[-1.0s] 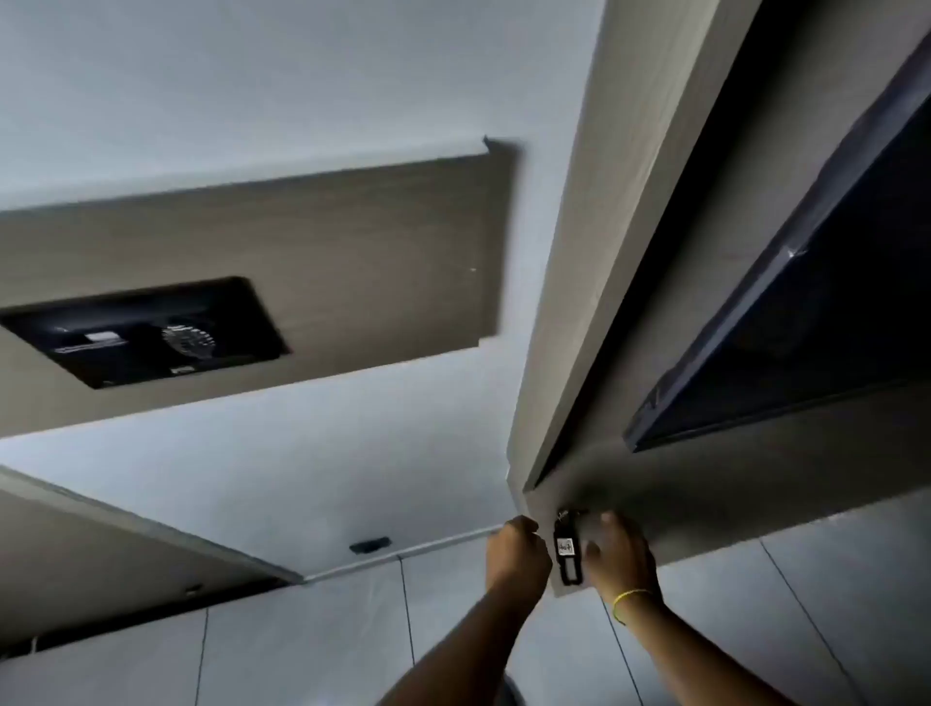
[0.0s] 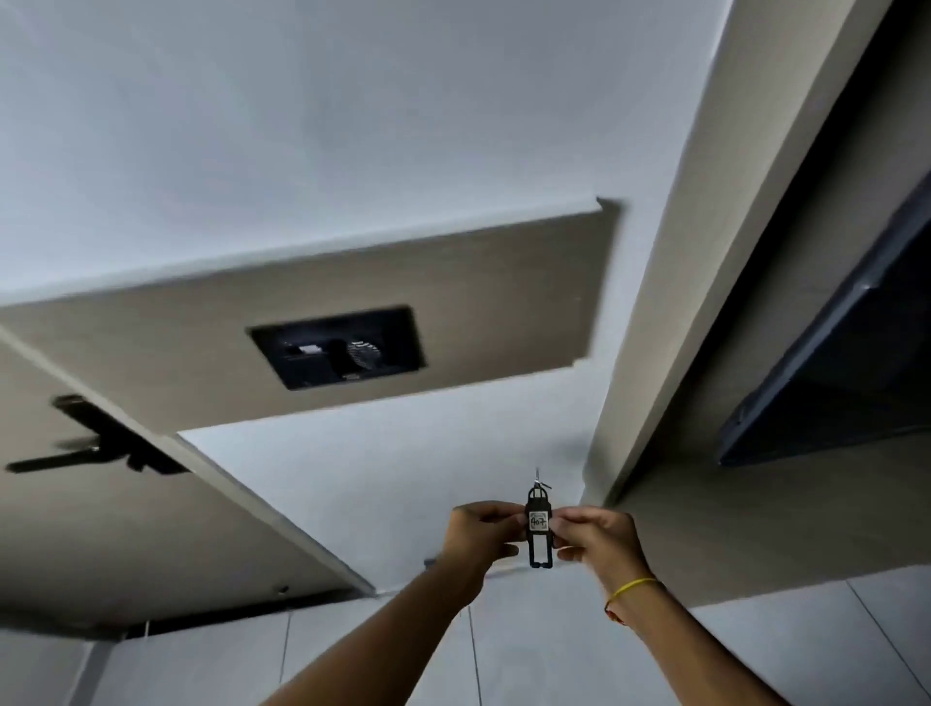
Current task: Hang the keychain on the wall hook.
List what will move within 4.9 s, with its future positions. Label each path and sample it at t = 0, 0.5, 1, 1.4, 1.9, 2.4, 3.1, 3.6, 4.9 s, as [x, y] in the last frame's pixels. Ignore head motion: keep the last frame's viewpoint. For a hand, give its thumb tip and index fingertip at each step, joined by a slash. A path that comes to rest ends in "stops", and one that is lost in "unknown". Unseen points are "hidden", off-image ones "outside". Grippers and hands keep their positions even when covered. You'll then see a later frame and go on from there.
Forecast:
black keychain with white label and keys: [538, 521] [304, 340] [225, 212] [256, 216] [256, 221] [260, 219] [271, 270] [282, 306] [293, 338]
left hand: [523, 526]/[529, 523] [279, 350]/[283, 343] [189, 224]/[201, 213] [217, 222]/[223, 209] [215, 223]/[224, 211] [221, 224]/[232, 215] [241, 281]/[241, 270] [256, 320]/[256, 310] [262, 350]/[275, 329]
right hand: [552, 533]/[548, 527] [328, 349]/[314, 346] [253, 224]/[230, 208] [287, 223]/[271, 207] [286, 228]/[272, 210] [288, 225]/[273, 211] [297, 275]/[271, 259] [308, 309]/[294, 279] [323, 350]/[297, 316]

